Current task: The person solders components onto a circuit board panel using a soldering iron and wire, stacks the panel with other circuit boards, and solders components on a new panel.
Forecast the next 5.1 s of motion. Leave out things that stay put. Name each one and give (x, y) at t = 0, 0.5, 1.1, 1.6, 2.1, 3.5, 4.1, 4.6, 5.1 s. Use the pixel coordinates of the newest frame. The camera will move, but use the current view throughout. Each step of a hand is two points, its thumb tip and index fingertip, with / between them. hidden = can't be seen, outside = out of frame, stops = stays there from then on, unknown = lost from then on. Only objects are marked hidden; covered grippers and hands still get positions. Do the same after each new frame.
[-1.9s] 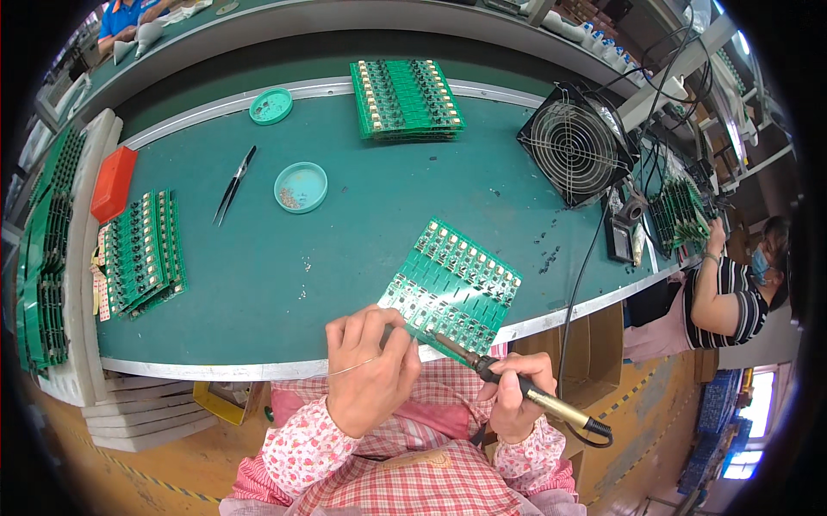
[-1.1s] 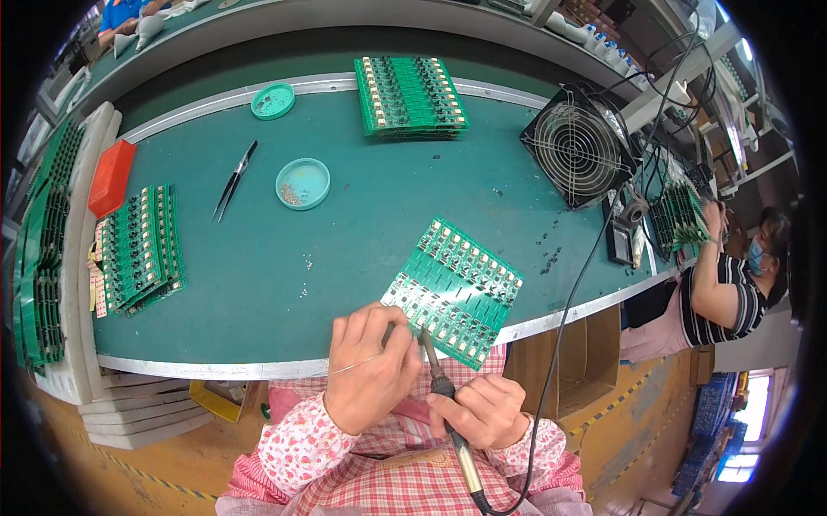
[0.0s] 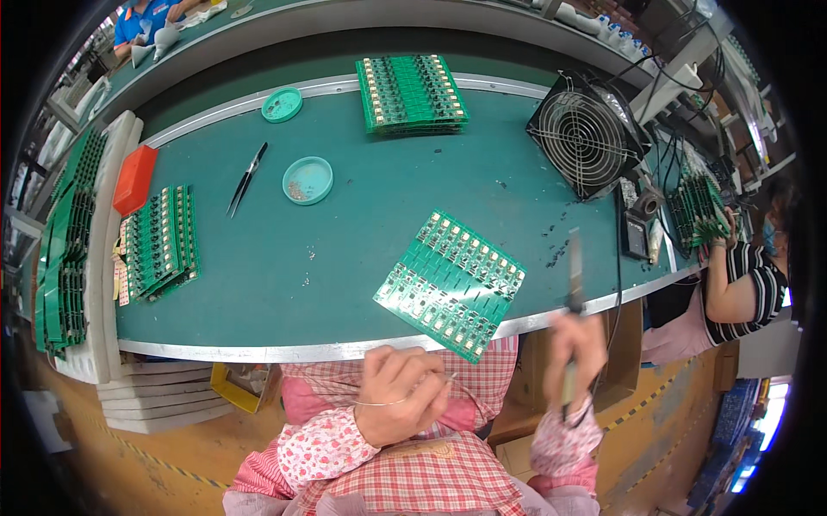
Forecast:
soldering iron: (572, 329) (499, 347) (529, 350) (524, 344) (516, 339) (495, 313) (503, 365) (497, 403) (483, 398)
green circuit board panel: (451, 285) (450, 285) (436, 286) (436, 286) (436, 286) (429, 284) (446, 281) stops
thin solder wire: (401, 400) (350, 376) (339, 342) (339, 349) (343, 342) (345, 358) (378, 377) (355, 360) (361, 355)
left hand: (439, 384)/(439, 383) (398, 374)/(393, 377) (380, 341)/(373, 349) (387, 350)/(379, 355) (390, 343)/(379, 351) (386, 365)/(382, 366) (410, 376)/(400, 375) (402, 355)/(392, 360) (406, 351)/(394, 357)
right hand: (555, 331)/(558, 315) (467, 360)/(470, 349) (498, 345)/(501, 328) (514, 332)/(507, 328) (502, 329)/(497, 327) (464, 325)/(485, 291) (474, 367)/(479, 348) (476, 387)/(488, 381) (457, 381)/(470, 376)

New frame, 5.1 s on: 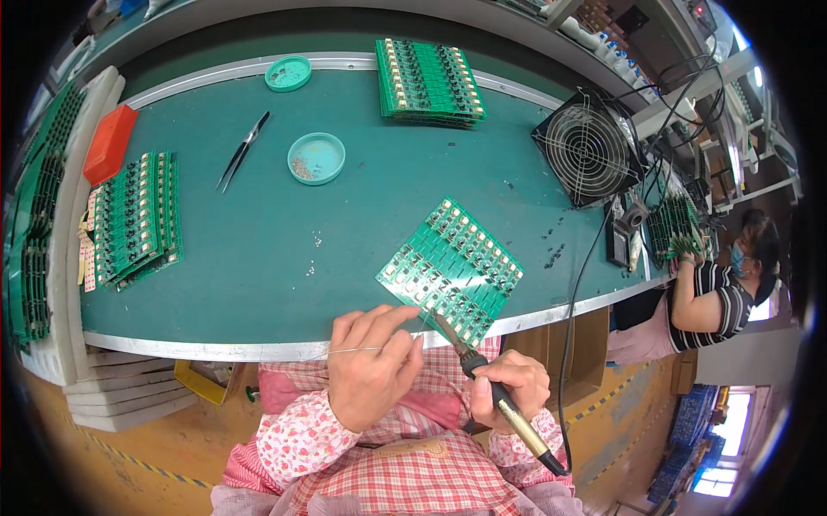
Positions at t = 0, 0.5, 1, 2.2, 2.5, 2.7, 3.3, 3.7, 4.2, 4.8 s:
soldering iron: (496, 391) (484, 395) (488, 394) (533, 315) (536, 307) (589, 312) (636, 258) (482, 350) (536, 364) (506, 388)
thin solder wire: (364, 348) (368, 346) (366, 345) (366, 331) (362, 332) (364, 332) (351, 333) (384, 367) (370, 360) (369, 354)
left hand: (411, 344)/(401, 350) (413, 342)/(405, 346) (412, 344)/(403, 348) (412, 330)/(404, 343) (411, 332)/(402, 344) (411, 334)/(402, 344) (397, 333)/(385, 345) (431, 365)/(428, 361) (422, 363)/(409, 367) (415, 348)/(410, 353)
right hand: (469, 374)/(485, 369) (462, 378)/(471, 374) (466, 382)/(472, 378) (526, 295)/(518, 305) (540, 290)/(529, 302) (600, 296)/(584, 305) (634, 238)/(637, 230) (466, 365)/(469, 345) (505, 357)/(518, 348) (482, 377)/(496, 369)

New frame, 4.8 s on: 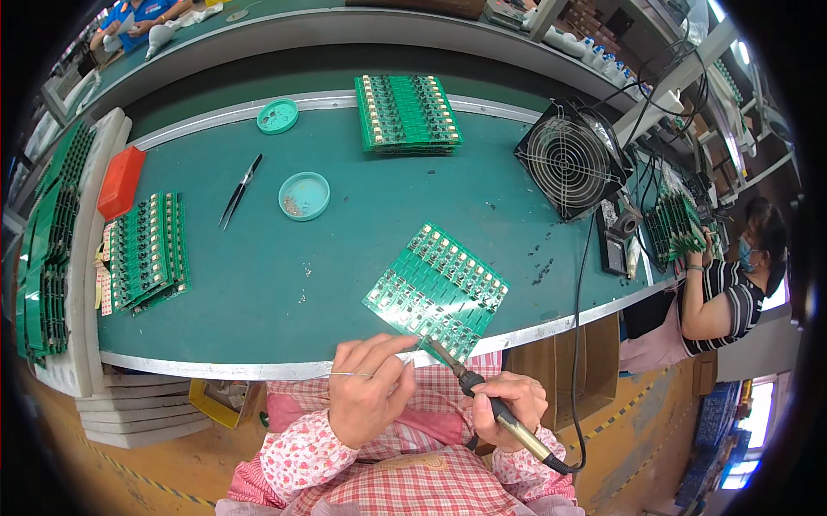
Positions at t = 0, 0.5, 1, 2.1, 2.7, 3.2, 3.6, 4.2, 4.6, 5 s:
soldering iron: (492, 404) (480, 410) (457, 422) (523, 334) (517, 349) (528, 381) (510, 402) (465, 429) (496, 428) (501, 421)
thin solder wire: (360, 374) (362, 373) hidden (361, 366) (359, 364) (368, 370) (371, 369) (373, 367) (366, 371) (380, 372)
right hand: (469, 394)/(481, 386) (459, 396)/(469, 393) (445, 411)/(447, 404) (513, 320)/(509, 329) (485, 339)/(492, 341) (524, 367)/(522, 368) (487, 389)/(499, 388) (445, 418)/(452, 411) (474, 416)/(481, 414) (483, 411)/(496, 405)

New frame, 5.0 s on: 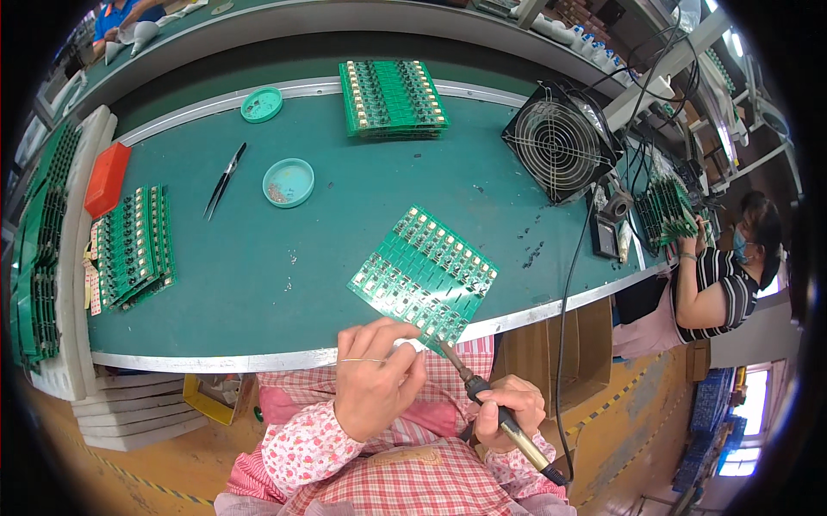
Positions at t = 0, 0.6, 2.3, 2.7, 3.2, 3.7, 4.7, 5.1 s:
soldering iron: (495, 408) (467, 419) (512, 408) (524, 366) (517, 367) (530, 391) (477, 422) (521, 404)
right hand: (476, 398)/(489, 391) (453, 406)/(459, 399) (480, 397)/(487, 394) (516, 350)/(513, 357) (501, 350)/(502, 355) (524, 380)/(521, 378) (452, 417)/(464, 406) (503, 396)/(507, 394)

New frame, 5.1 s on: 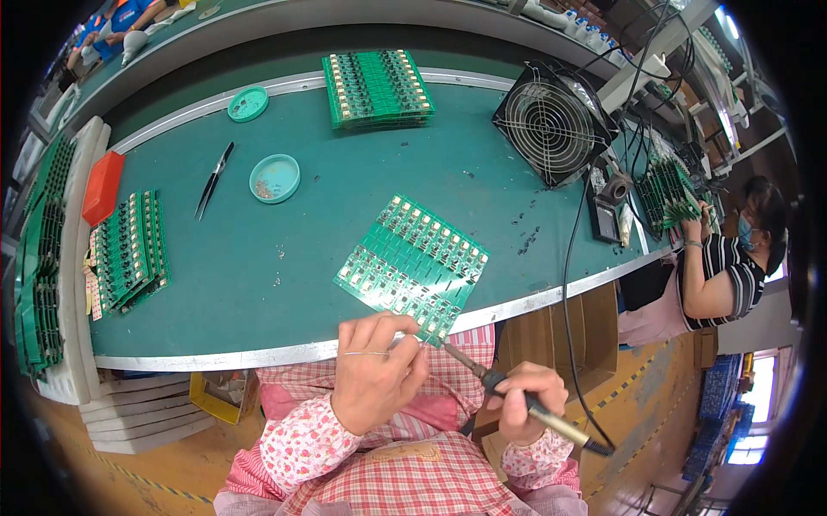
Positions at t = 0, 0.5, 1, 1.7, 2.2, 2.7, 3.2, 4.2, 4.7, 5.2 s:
soldering iron: (517, 396) (521, 364) (517, 366) (526, 391) (517, 395) (486, 417) (530, 388) (540, 369) (581, 357) (617, 333)
thin solder wire: (372, 353) (376, 350) (375, 347) (382, 359) (382, 358) (380, 355) (380, 356) (377, 355) (358, 379) hidden
left hand: (418, 355)/(411, 354) (421, 350)/(415, 348) (419, 349)/(414, 346) (426, 360)/(421, 354) (425, 357)/(422, 346) (425, 355)/(421, 349) (423, 355)/(419, 354) (421, 354)/(417, 353) (409, 378)/(403, 385) (485, 427)/(487, 432)
right hand: (498, 388)/(502, 385) (510, 349)/(509, 352) (497, 353)/(499, 355) (518, 381)/(516, 376) (497, 386)/(502, 382) (468, 407)/(473, 401) (520, 379)/(516, 374) (534, 354)/(524, 354) (584, 343)/(571, 342) (627, 322)/(614, 321)

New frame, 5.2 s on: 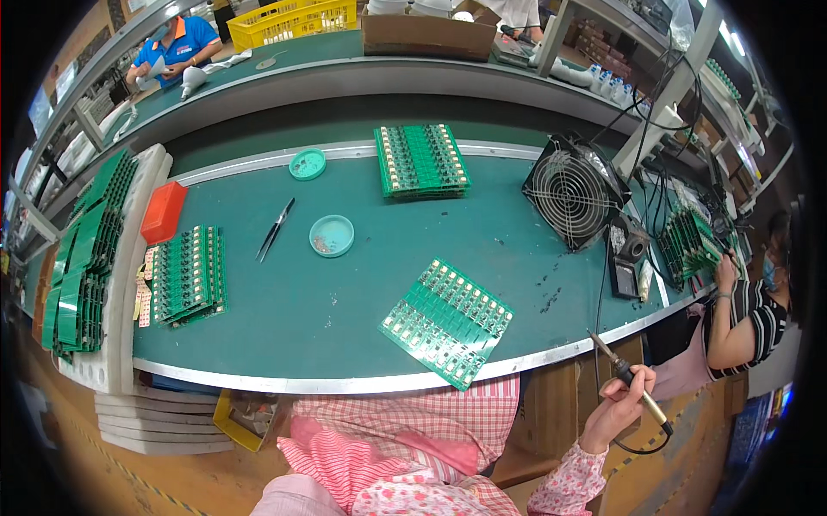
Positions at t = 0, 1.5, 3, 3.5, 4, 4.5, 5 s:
soldering iron: (633, 384) (543, 337) (515, 343) (511, 349) (508, 356) (507, 364) (523, 357)
green circuit board panel: (447, 322) (447, 322) (427, 287) (426, 291) (426, 294) (434, 301) (437, 319)
thin solder wire: hidden (363, 414) (349, 275) (349, 275) (351, 274) (357, 272) (373, 269)
left hand: (499, 459)/(501, 464) (423, 411)/(425, 401) (370, 289)/(383, 282) (368, 291)/(382, 280) (370, 289)/(385, 280) (377, 285)/(392, 277) (390, 288)/(403, 282)
right hand: (643, 373)/(630, 374) (533, 337)/(538, 320) (489, 351)/(505, 333) (478, 359)/(500, 341) (472, 365)/(498, 349) (470, 373)/(497, 358) (485, 364)/(515, 349)

